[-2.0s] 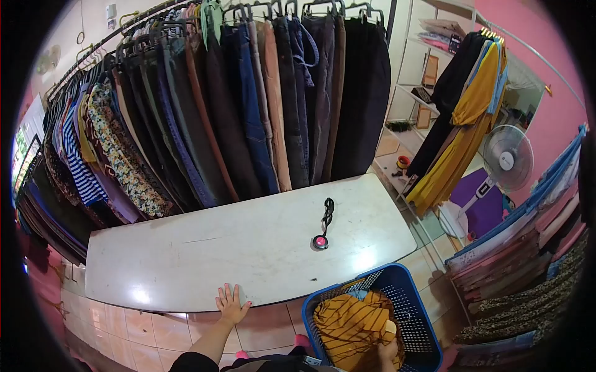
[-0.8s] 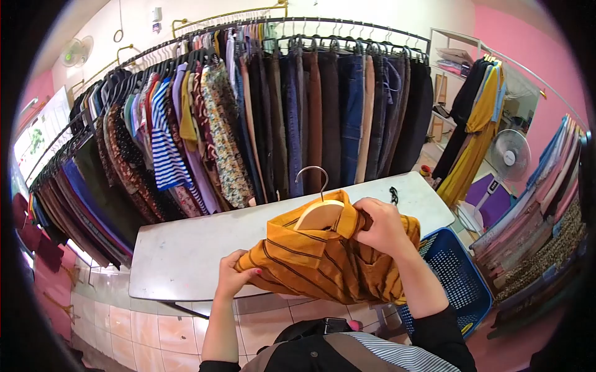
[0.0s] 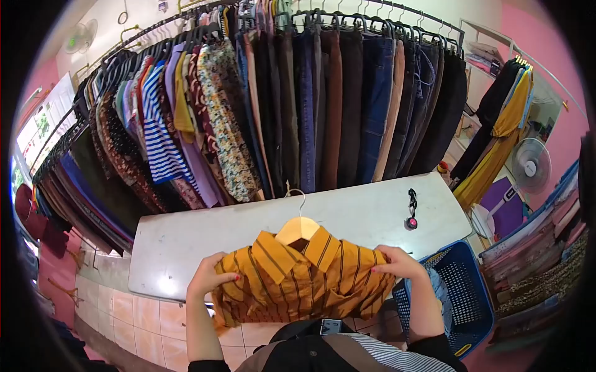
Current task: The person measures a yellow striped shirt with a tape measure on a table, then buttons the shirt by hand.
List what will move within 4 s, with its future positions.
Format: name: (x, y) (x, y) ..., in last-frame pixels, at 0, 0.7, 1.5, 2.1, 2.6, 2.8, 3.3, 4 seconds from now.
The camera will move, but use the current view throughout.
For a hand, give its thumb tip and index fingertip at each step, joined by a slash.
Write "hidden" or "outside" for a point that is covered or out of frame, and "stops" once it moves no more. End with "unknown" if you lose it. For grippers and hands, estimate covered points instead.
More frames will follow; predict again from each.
yellow striped shirt and trousers set on a wooden hanger: (300, 282) (324, 248) (323, 228) (324, 237) stops
left hand: (237, 277)/(232, 264) (287, 252)/(280, 236) (305, 220)/(297, 204) (318, 223)/(315, 216) (315, 215)/(312, 210) (315, 212)/(312, 212) (316, 214)/(313, 217) (318, 221)/(316, 217)
right hand: (371, 269)/(373, 259) (368, 237)/(369, 227) (340, 212)/(339, 200) (328, 218)/(327, 212) (320, 208)/(320, 208) (320, 209)/(320, 209) (320, 211)/(322, 212) (320, 213)/(321, 213)

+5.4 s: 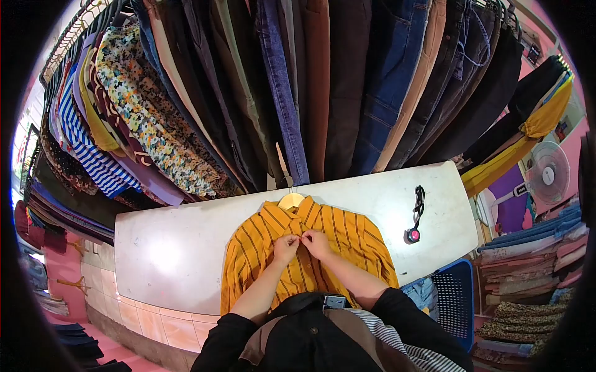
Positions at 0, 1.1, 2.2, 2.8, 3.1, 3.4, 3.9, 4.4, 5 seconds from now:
yellow striped shirt and trousers set on a wooden hanger: (305, 254) (302, 238) (307, 239) (307, 240) (309, 243) (308, 245) (308, 249) (308, 254) (309, 255)
left hand: (298, 240)/(297, 239) (262, 231)/(256, 215) (308, 237)/(306, 237) (306, 249)/(305, 243) (312, 264)/(311, 261) (314, 266)/(312, 261) (316, 264)/(313, 263) (312, 281)/(311, 276) (321, 286)/(318, 283)
right hand: (303, 238)/(304, 238) (340, 215)/(346, 199) (313, 236)/(314, 236) (319, 235)/(319, 233) (321, 262)/(322, 261) (318, 263)/(320, 261) (320, 263)/(321, 263) (326, 271)/(327, 269) (330, 285)/(330, 280)

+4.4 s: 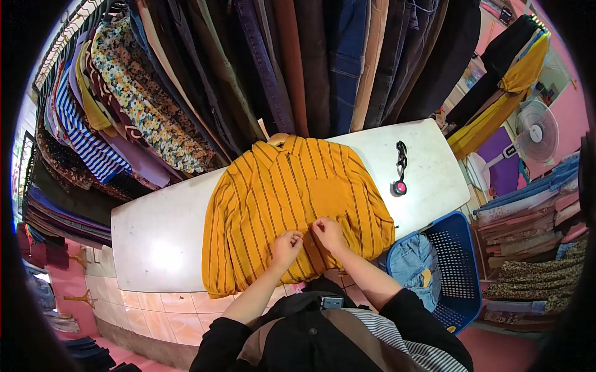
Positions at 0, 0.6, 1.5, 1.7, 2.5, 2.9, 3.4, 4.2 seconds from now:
left hand: (301, 240)/(300, 235) (312, 245)/(308, 243) (308, 248)/(308, 245) (306, 252)/(306, 247) (318, 273)/(317, 269) (316, 275)/(313, 273) (313, 273)/(312, 274) (311, 270)/(310, 270)
right hand: (314, 227)/(315, 226) (321, 244)/(319, 238) (314, 247)/(314, 246) (314, 250)/(314, 247) (324, 272)/(327, 271) (323, 274)/(325, 273) (319, 274)/(321, 274) (320, 269)/(323, 267)

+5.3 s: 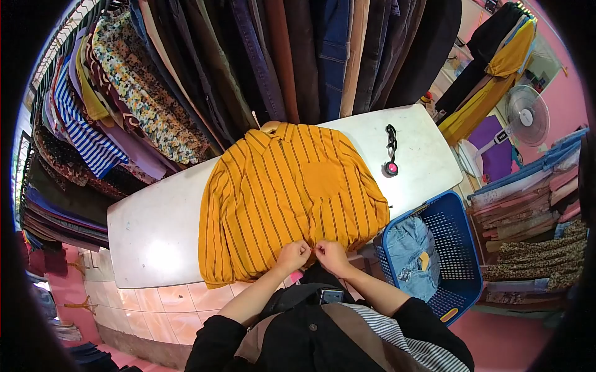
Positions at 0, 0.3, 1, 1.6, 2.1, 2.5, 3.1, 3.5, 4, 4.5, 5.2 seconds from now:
black and pink tape measure with strap: (390, 168) (390, 168) (390, 168) (390, 168) (390, 168) (390, 168) (388, 164) (365, 150) (311, 154) (307, 146) (282, 170)
left hand: (309, 251)/(306, 250) (307, 247)/(307, 246) (309, 244)/(306, 244) (276, 240)/(282, 237) (171, 240)/(175, 238) (254, 229)/(239, 210) (244, 207)/(239, 194) (222, 183)/(210, 166) (238, 179)/(233, 161) (247, 169)/(242, 157) (271, 172)/(272, 171)
right hand: (317, 250)/(319, 250) (317, 247)/(320, 244) (312, 245)/(313, 246) (310, 241)/(315, 237) (401, 181)/(403, 181) (339, 203)/(341, 185) (383, 168)/(384, 154) (360, 143)/(359, 138) (304, 155)/(314, 135) (308, 134)/(306, 136) (279, 173)/(277, 170)

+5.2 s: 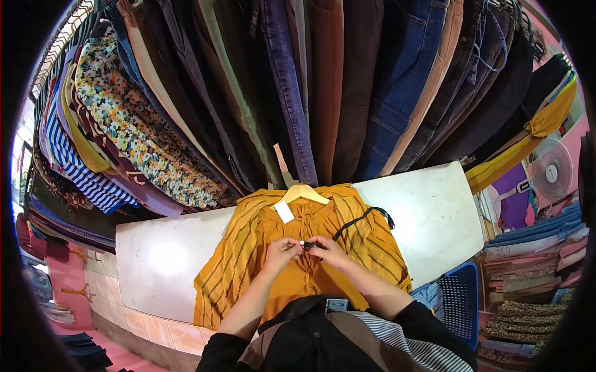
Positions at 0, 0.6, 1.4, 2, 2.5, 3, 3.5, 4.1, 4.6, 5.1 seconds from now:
black and pink tape measure with strap: (311, 246) (344, 207) (350, 200) (351, 204) (348, 262) (344, 304) (400, 285) (360, 323) (379, 302) (408, 282)
left hand: (300, 246)/(300, 243) (261, 214)/(258, 213) (261, 211)/(259, 212) (263, 216)/(261, 217) (257, 269)/(257, 267) (312, 297)/(311, 292) (301, 325)/(281, 297) (326, 315)/(324, 306) (327, 299)/(326, 298) (317, 294)/(314, 293)
right hand: (308, 250)/(306, 243) (337, 212)/(343, 205) (344, 205)/(349, 199) (342, 209)/(347, 200) (341, 263)/(339, 252) (336, 300)/(334, 283) (398, 274)/(401, 263) (351, 318)/(348, 304) (365, 296)/(373, 279) (394, 275)/(403, 258)

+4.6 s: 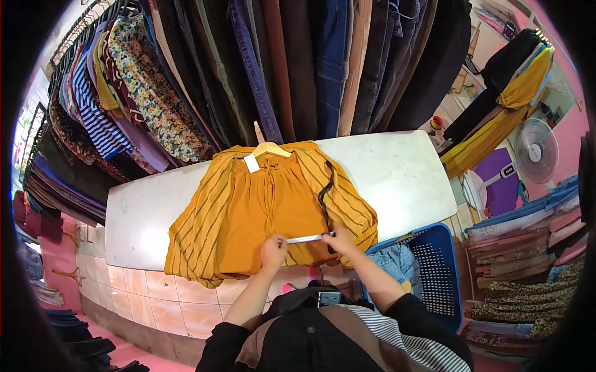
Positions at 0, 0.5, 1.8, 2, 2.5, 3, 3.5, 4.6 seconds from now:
yellow striped shirt and trousers set on a wooden hanger: (273, 210) (273, 210) (273, 210) (273, 210) (273, 210) (262, 216) (254, 229) (320, 202)
black and pink tape measure with strap: (330, 236) (359, 220) (282, 239) (281, 240) (276, 226) (284, 167) (273, 197) (398, 198)
left hand: (285, 242)/(285, 241) (276, 238)/(274, 237) (201, 234)/(200, 233) (201, 232)/(200, 233) (228, 236)/(219, 222) (278, 257)/(245, 236) (257, 258)/(226, 244) (297, 202)/(289, 183)
right hand: (321, 237)/(331, 225) (352, 222)/(363, 208) (276, 239)/(283, 239) (273, 240)/(282, 238) (270, 233)/(274, 218) (287, 177)/(283, 163) (276, 207)/(272, 191) (393, 202)/(407, 189)

